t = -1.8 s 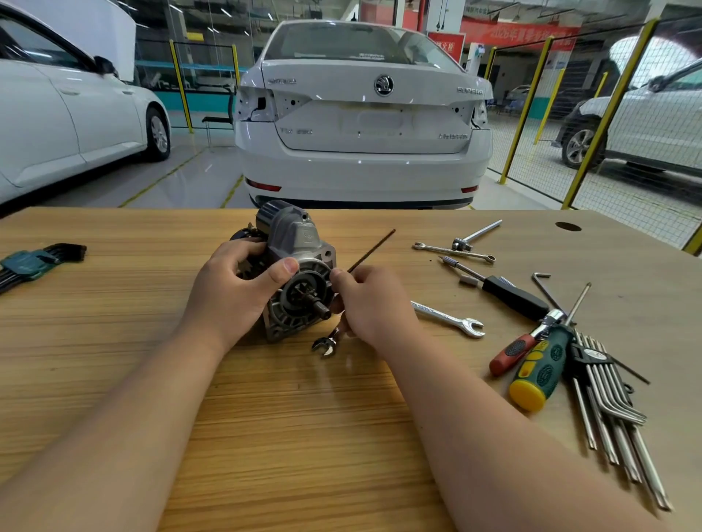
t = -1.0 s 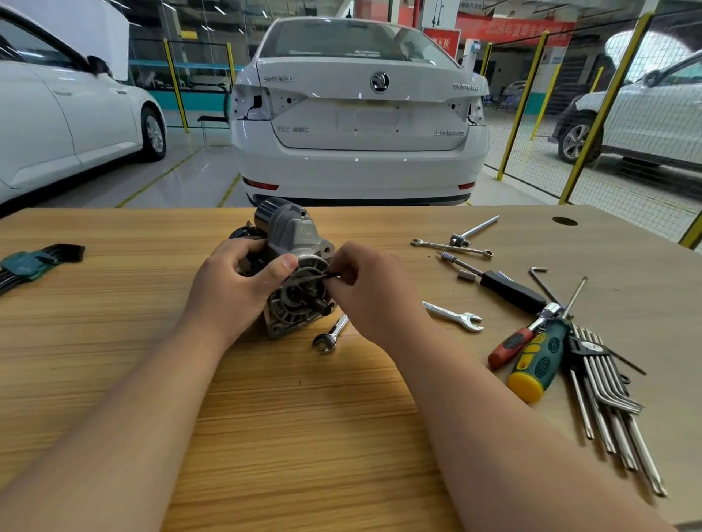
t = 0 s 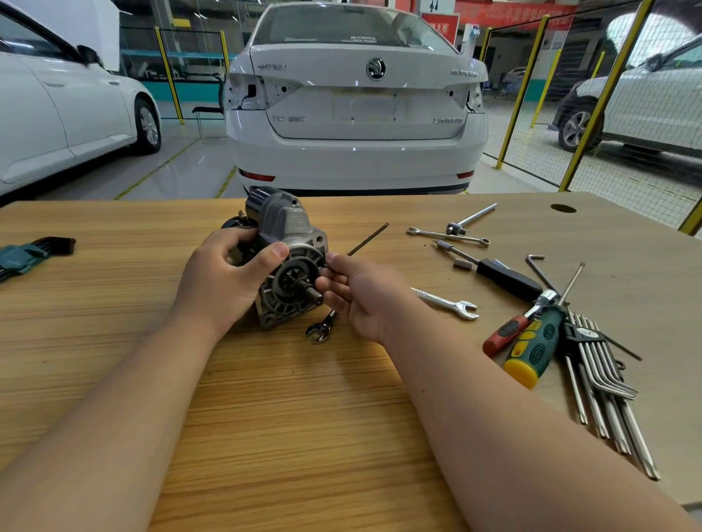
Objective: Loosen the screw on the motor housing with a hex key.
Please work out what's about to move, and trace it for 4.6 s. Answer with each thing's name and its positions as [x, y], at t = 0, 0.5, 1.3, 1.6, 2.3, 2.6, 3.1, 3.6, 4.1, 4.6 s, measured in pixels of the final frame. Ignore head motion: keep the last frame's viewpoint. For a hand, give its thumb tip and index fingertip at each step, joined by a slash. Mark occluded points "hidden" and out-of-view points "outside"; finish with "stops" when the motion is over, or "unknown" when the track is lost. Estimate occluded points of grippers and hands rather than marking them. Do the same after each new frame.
black L-shaped hex key: [362, 245] [365, 244] [346, 230] [362, 253] [360, 240] [304, 230] [360, 249] [358, 238] [341, 223] [357, 228]
right hand: [322, 259]/[320, 267] [318, 258]/[318, 265] [324, 262]/[322, 263] [325, 266]/[323, 281] [325, 260]/[324, 274] [323, 257]/[324, 261] [335, 263]/[335, 275] [327, 260]/[321, 273] [323, 256]/[328, 266] [331, 258]/[333, 268]

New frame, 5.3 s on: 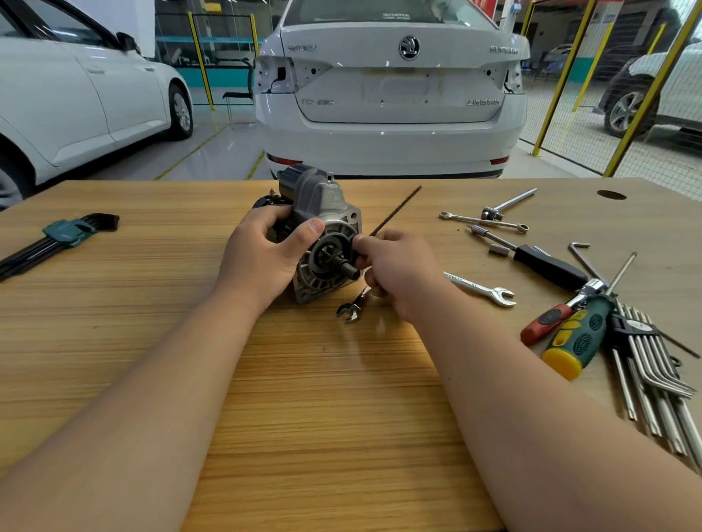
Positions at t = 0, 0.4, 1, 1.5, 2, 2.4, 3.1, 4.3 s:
black L-shaped hex key: [391, 216] [332, 216] [391, 219] [392, 218] [372, 196] [336, 219] [396, 216] [363, 249]
right hand: [354, 239]/[356, 250] [360, 236]/[363, 245] [358, 239]/[360, 246] [360, 236]/[358, 260] [359, 237]/[364, 255] [351, 234]/[354, 231] [371, 239]/[373, 248] [361, 243]/[351, 252]

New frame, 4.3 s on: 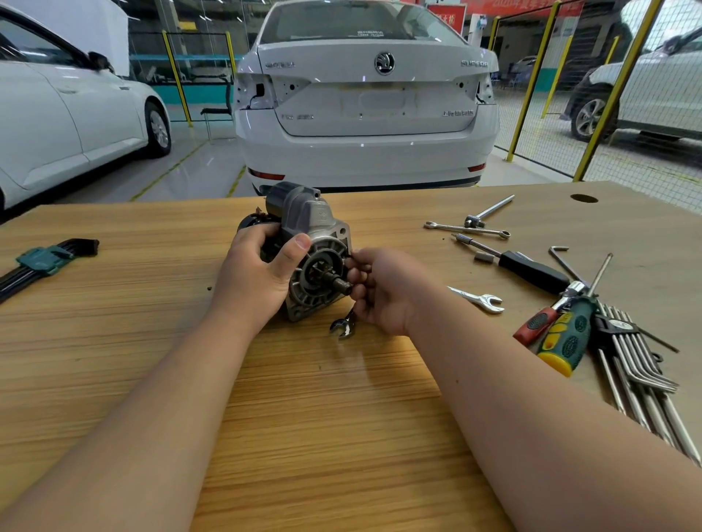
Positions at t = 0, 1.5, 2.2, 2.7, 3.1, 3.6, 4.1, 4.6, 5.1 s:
grey metal starter motor: [307, 246] [307, 246] [307, 246] [307, 245] [306, 245] [300, 241] [289, 237] stops
black L-shaped hex key: [353, 263] [367, 214] [372, 217] [364, 212] [319, 232] [363, 246] [342, 269] [335, 270] [328, 299]
left hand: [303, 230]/[283, 219] [306, 230]/[281, 218] [307, 232]/[282, 217] [307, 234]/[281, 218] [307, 232]/[283, 219] [284, 226]/[276, 213] [259, 225]/[258, 212] stops
right hand: [351, 257]/[341, 267] [350, 245]/[357, 267] [344, 245]/[349, 271] [345, 247]/[354, 269] [341, 250]/[343, 245] [354, 267]/[354, 275] [356, 282]/[352, 299] [346, 281]/[342, 302] [329, 286]/[326, 317]

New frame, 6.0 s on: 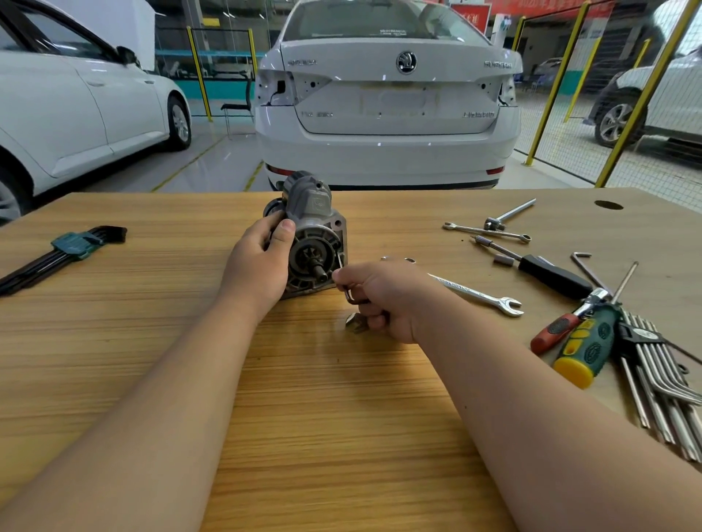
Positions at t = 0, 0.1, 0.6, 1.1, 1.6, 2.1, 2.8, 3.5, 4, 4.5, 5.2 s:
black L-shaped hex key: [346, 281] [346, 282] [352, 280] [353, 279] [343, 293] [352, 280] [354, 266] [340, 277] [348, 270] [352, 270] [357, 283]
right hand: [330, 277]/[340, 287] [330, 276]/[339, 288] [343, 270]/[337, 281] [334, 272]/[348, 279] [327, 262]/[325, 276] [329, 263]/[343, 273] [340, 257]/[339, 264] [340, 254]/[328, 265] [332, 255]/[333, 265] [327, 244]/[325, 265] [344, 264]/[323, 268]

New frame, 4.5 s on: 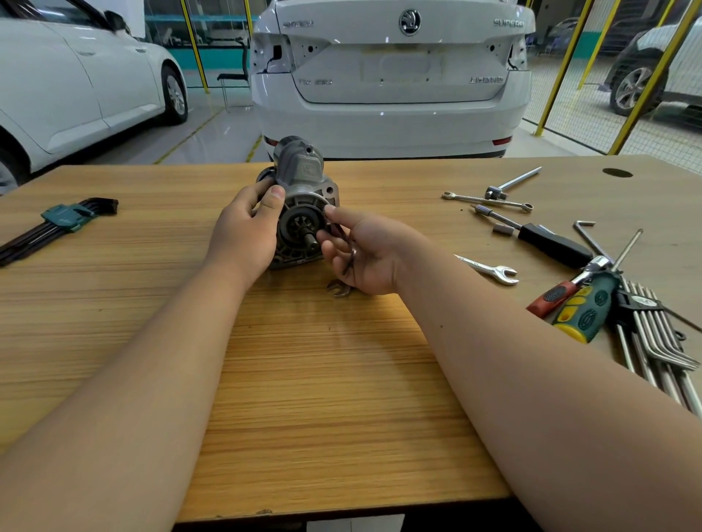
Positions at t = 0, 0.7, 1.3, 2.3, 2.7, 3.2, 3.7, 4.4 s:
black L-shaped hex key: [346, 239] [350, 252] [347, 258] [346, 261] [343, 254] stops
left hand: [275, 183]/[275, 176] [275, 184]/[275, 177] [275, 184]/[275, 176] [333, 232]/[328, 247] [361, 271]/[328, 281] [358, 272]/[333, 300] [362, 275]/[341, 298] [354, 253]/[350, 282]
right hand: [320, 212]/[317, 235] [337, 233]/[314, 237] [330, 236]/[324, 246] [318, 233]/[318, 243] [318, 229]/[327, 240] [327, 229]/[317, 241] [335, 235]/[319, 240] [334, 236]/[322, 247]

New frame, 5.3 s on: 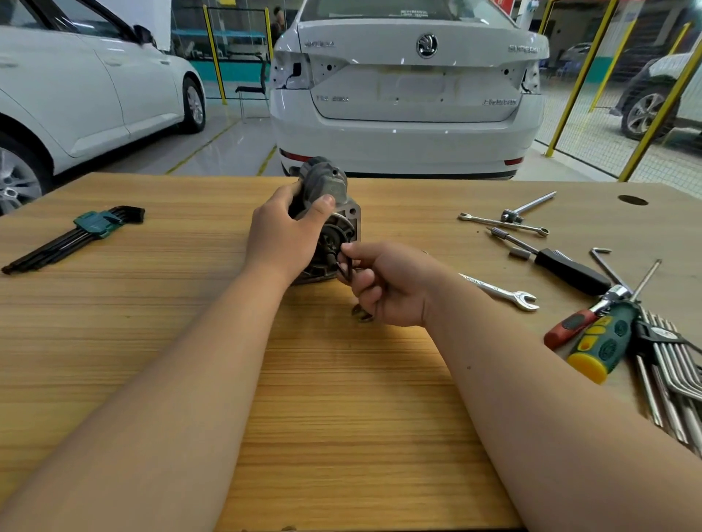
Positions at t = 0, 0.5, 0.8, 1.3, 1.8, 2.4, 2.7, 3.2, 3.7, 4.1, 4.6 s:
black L-shaped hex key: [348, 267] [363, 277] [346, 283] [350, 280] [349, 275] [343, 275] [341, 270] [322, 273] [327, 286] [323, 285] [346, 282]
left hand: [330, 194]/[309, 184] [328, 199]/[311, 185] [327, 201]/[312, 185] [327, 202]/[309, 185] [327, 201]/[310, 186] [326, 202]/[308, 184] [326, 202]/[313, 185] [327, 207]/[328, 191] stops
right hand: [339, 250]/[341, 260] [343, 255]/[349, 265] [334, 258]/[339, 269] [342, 260]/[338, 265] [339, 254]/[337, 264] [331, 256]/[341, 268] [338, 254]/[333, 265] [327, 260]/[320, 267] [319, 261]/[332, 273] [335, 262]/[323, 267] [330, 257]/[341, 270]

